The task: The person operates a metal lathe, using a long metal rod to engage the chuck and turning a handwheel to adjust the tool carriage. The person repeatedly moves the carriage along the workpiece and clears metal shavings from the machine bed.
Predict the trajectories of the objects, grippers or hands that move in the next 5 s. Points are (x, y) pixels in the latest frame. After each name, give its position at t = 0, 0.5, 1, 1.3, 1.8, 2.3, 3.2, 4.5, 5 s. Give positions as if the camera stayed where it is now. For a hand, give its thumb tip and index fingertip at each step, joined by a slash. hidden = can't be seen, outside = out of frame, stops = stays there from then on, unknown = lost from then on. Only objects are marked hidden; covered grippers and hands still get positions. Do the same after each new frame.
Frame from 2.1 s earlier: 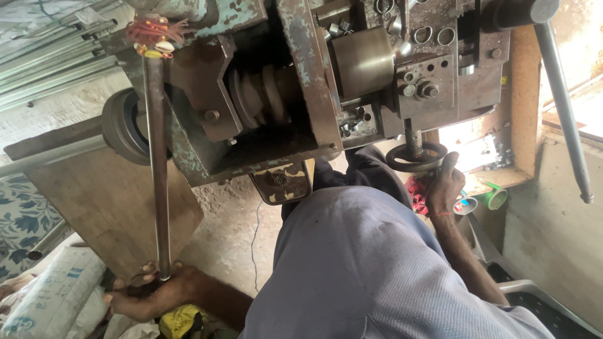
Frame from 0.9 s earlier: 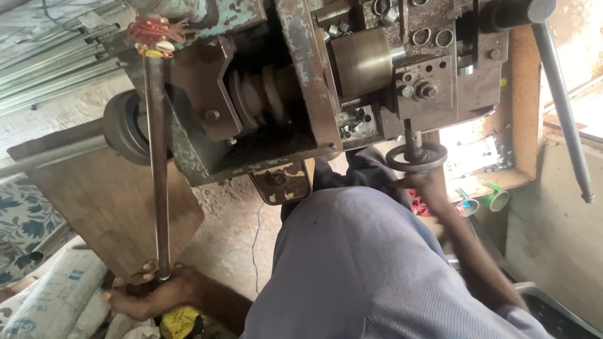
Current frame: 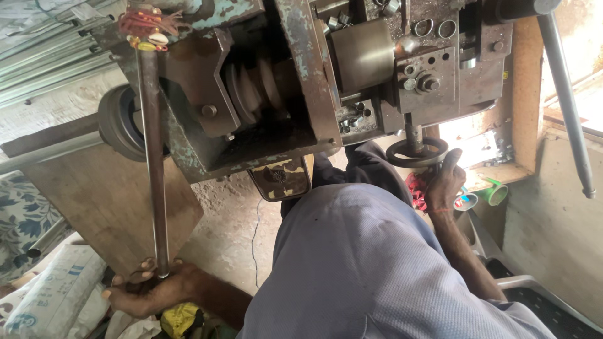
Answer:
left hand: (104, 296)/(122, 273) (143, 267)/(107, 293) (134, 271)/(121, 277) (105, 296)/(114, 279) (103, 294)/(124, 274) (100, 293)/(125, 274) (122, 289)/(119, 277) (99, 296)/(120, 276) (99, 294)/(119, 277)
right hand: (460, 150)/(426, 163) (428, 151)/(421, 161) (406, 162)/(403, 153) (423, 157)/(417, 150) (451, 152)/(422, 163) (449, 151)/(424, 169) (412, 159)/(402, 147) (412, 156)/(408, 167) (388, 173)/(389, 177)

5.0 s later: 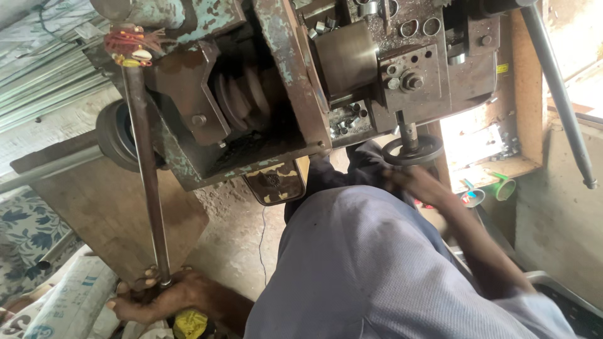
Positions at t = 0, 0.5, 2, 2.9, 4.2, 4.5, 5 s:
left hand: (109, 301)/(128, 284) (108, 304)/(129, 282) (109, 301)/(124, 279) (106, 301)/(127, 283) (152, 274)/(120, 295) (105, 302)/(132, 288) (108, 302)/(127, 281)
right hand: (390, 174)/(391, 178) (403, 168)/(402, 164) (400, 179)/(389, 174) (400, 165)/(397, 180) (394, 160)/(404, 158) (378, 168)/(385, 169) (414, 160)/(401, 170)

